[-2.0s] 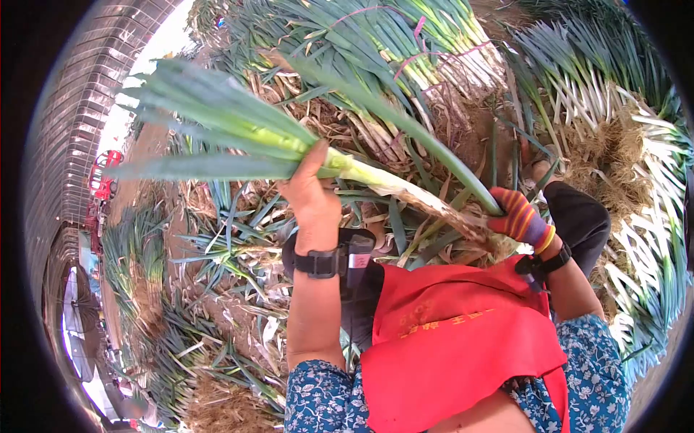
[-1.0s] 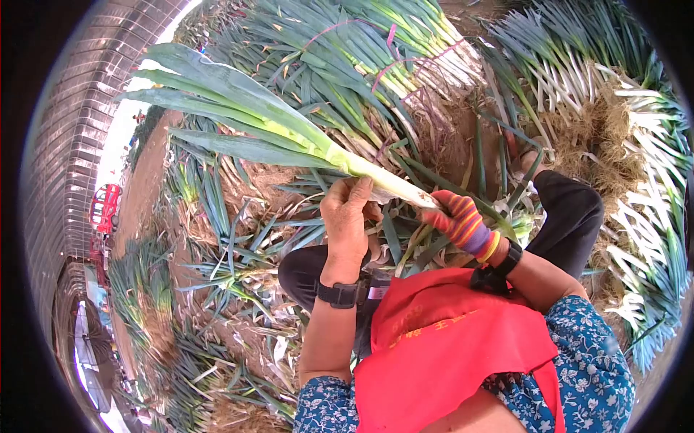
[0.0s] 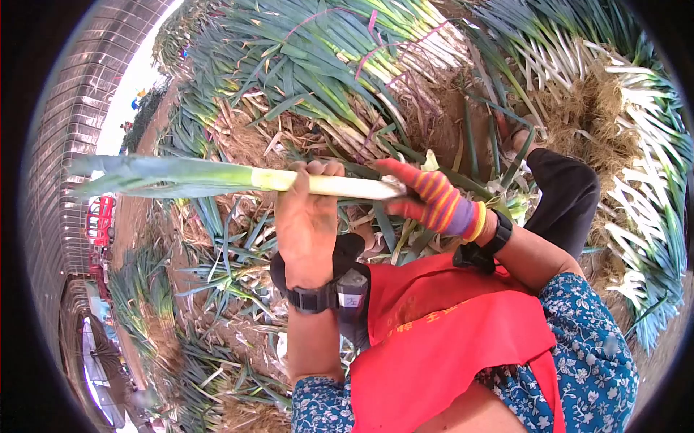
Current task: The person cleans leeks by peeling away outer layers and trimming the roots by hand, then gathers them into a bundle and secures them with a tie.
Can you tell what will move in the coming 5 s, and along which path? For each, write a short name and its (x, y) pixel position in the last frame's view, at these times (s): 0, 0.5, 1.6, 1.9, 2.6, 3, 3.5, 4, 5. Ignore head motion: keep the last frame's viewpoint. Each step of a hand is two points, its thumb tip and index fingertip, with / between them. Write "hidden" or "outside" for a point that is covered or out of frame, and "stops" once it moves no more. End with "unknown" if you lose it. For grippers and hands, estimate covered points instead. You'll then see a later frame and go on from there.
large leek with long green leaves: (276, 180) (261, 215) (335, 208) (326, 210) (258, 215) (292, 210) (299, 221) (302, 225) (293, 228)
left hand: (305, 176)/(308, 166) (233, 205)/(240, 206) (331, 204)/(313, 190) (311, 195)/(299, 192) (213, 227)/(214, 221) (273, 210)/(270, 202) (308, 221)/(301, 207) (315, 234)/(310, 211) (321, 227)/(320, 213)
right hand: (394, 205)/(387, 164) (494, 196)/(495, 186) (356, 213)/(344, 195) (360, 267)/(348, 253) (494, 201)/(494, 186) (384, 222)/(377, 191) (395, 225)/(387, 213) (389, 174)/(385, 176) (386, 224)/(374, 206)

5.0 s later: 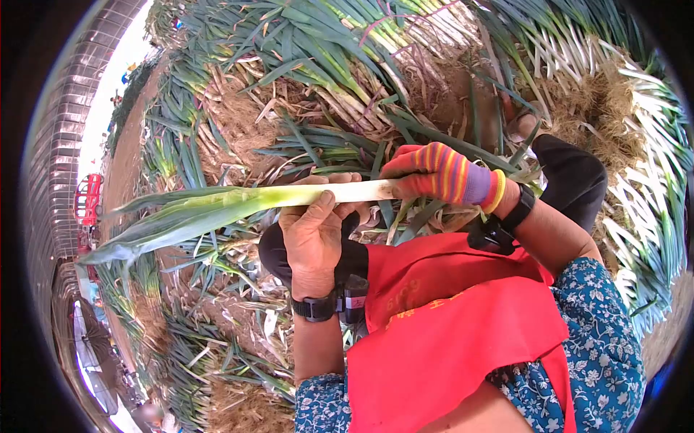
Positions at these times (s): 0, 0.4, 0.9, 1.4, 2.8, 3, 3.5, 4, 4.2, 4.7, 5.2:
large leek with long green leaves: (293, 195) (295, 194) (303, 180) (302, 196) (307, 200) (314, 208) (304, 215) (312, 211) (317, 212) (323, 224) (325, 217)
left hand: (327, 195)/(326, 178) (333, 192)/(331, 177) (297, 179)/(294, 167) (291, 201)/(289, 184) (292, 204)/(289, 191) (310, 215)/(302, 197) (307, 237)/(284, 223) (325, 205)/(328, 193) (335, 209)/(332, 194) (350, 218)/(343, 201) (343, 219)/(332, 201)
right hand: (401, 195)/(388, 174) (401, 204)/(403, 190) (435, 196)/(425, 180) (417, 161)/(413, 144) (498, 157)/(494, 129) (462, 170)/(443, 140) (489, 148)/(483, 123) (439, 184)/(438, 154) (430, 187)/(428, 164) (415, 159)/(423, 157) (427, 152)/(424, 143)

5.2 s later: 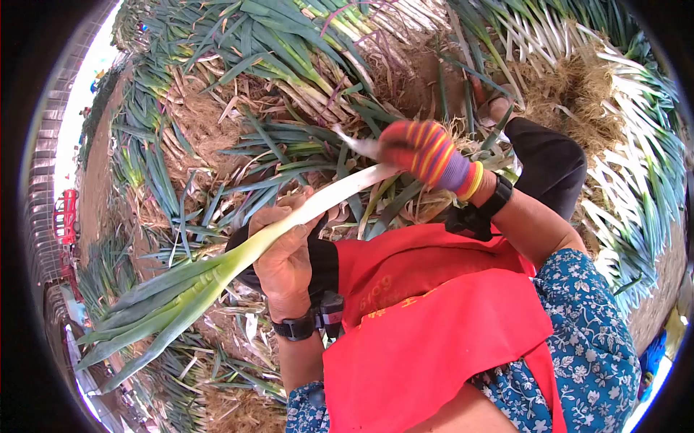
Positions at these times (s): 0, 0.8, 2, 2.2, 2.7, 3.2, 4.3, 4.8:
large leek with long green leaves: (282, 227) (277, 220) (317, 128) (637, 80) hidden hidden hidden hidden
bunch of loose leek leaves and peelings: (390, 195) (390, 195) (390, 195) (390, 195) (390, 195) (418, 166) (369, 109) (135, 213)
left hand: (299, 230)/(287, 210) (282, 218)/(275, 204) (427, 156)/(421, 144) (559, 158)/(567, 123) (333, 65)/(335, 64) (374, 183)/(379, 198) (376, 129)/(387, 132) (160, 238)/(143, 235)
right hand: (388, 147)/(385, 137) (412, 189)/(401, 158) (433, 213)/(430, 194) (531, 129)/(523, 125) (436, 104)/(440, 92) (483, 151)/(510, 152) (421, 114)/(412, 111) (135, 209)/(135, 169)

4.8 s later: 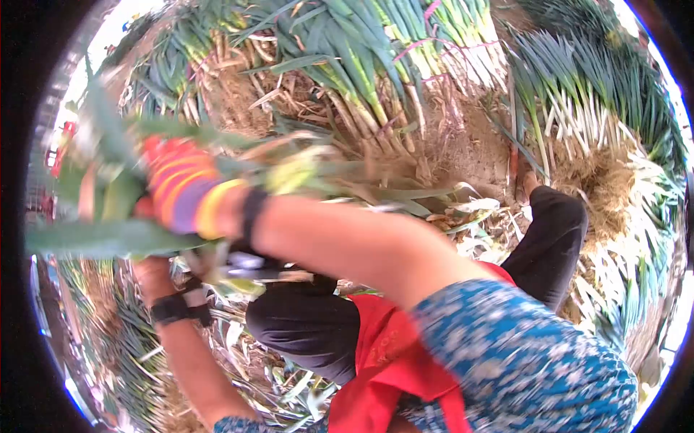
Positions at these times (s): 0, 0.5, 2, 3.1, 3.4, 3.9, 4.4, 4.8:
bunch of loose leek leaves and peelings: (141, 195) (242, 288) stops
leek with bent, broken leaves: hidden hidden (225, 173) (392, 116) (440, 94) (411, 175) (334, 215) (400, 242)
left hand: (168, 237)/(147, 226) (211, 230)/(215, 224) (229, 174)/(233, 179) (413, 113)/(394, 98) (480, 238)/(471, 227) (378, 154)/(369, 136) (300, 222)/(284, 203) (379, 235)/(370, 212)
right hand: (155, 208)/(165, 151) (408, 186)/(410, 180) (411, 232)/(415, 213) (425, 228)/(424, 205) (476, 194)/(487, 168) (471, 237)/(448, 199) (478, 224)/(481, 218) (436, 244)/(420, 220)

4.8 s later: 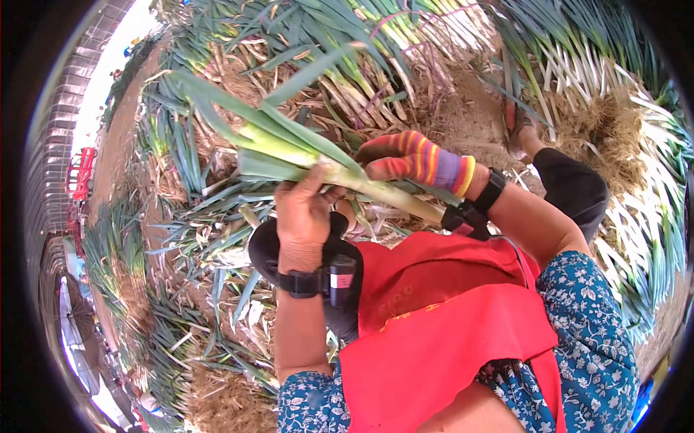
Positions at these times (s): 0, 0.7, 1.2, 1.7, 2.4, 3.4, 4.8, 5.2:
leek with bent, broken leaves: (342, 175) (357, 182) (332, 176) (354, 192) (310, 180) (313, 157) (288, 211) (307, 248)
left hand: (314, 167)/(313, 153) (338, 169)/(340, 160) (310, 169)/(306, 161) (336, 178)/(333, 172) (286, 172)/(280, 167) (341, 180)/(343, 179) (229, 178)/(251, 193) (236, 219)/(267, 238)
right hand: (375, 174)/(365, 158) (363, 181)/(355, 157) (422, 178)/(419, 139) (367, 203)/(383, 189) (422, 215)/(423, 193) (414, 220)/(412, 204) (431, 221)/(422, 211) (481, 182)/(484, 177)

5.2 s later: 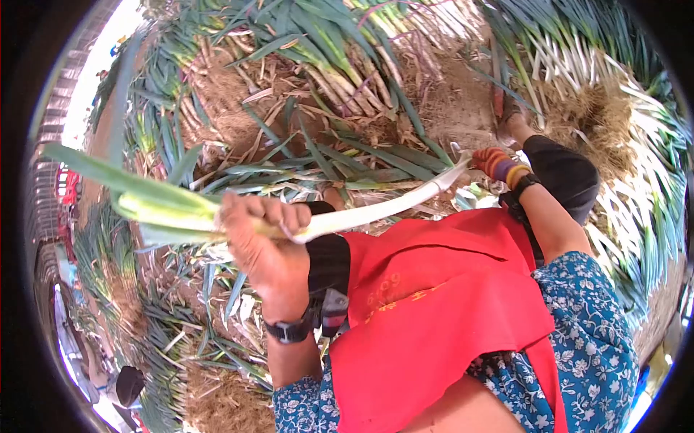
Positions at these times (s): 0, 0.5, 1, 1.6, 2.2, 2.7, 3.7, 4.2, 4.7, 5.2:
leek with bent, broken leaves: (298, 227) (204, 225) (251, 188) (275, 182) (275, 168) (282, 157) (275, 162) (297, 155) (307, 149) (326, 165)
left hand: (224, 198)/(256, 219) (149, 218)/(158, 225) (221, 161)/(246, 154) (206, 170)/(228, 177) (195, 175)/(220, 179) (196, 182)/(216, 177) (287, 156)/(282, 152) (286, 150)/(287, 144) (277, 134)/(285, 125) (274, 140)/(296, 142)
right hand: (471, 168)/(473, 163) (431, 133)/(432, 124) (297, 193)/(297, 165) (476, 154)/(474, 145) (391, 152)/(397, 144) (469, 130)/(473, 89) (440, 171)/(436, 171) (435, 197)/(431, 188) (307, 162)/(293, 117) (431, 105)/(437, 99)

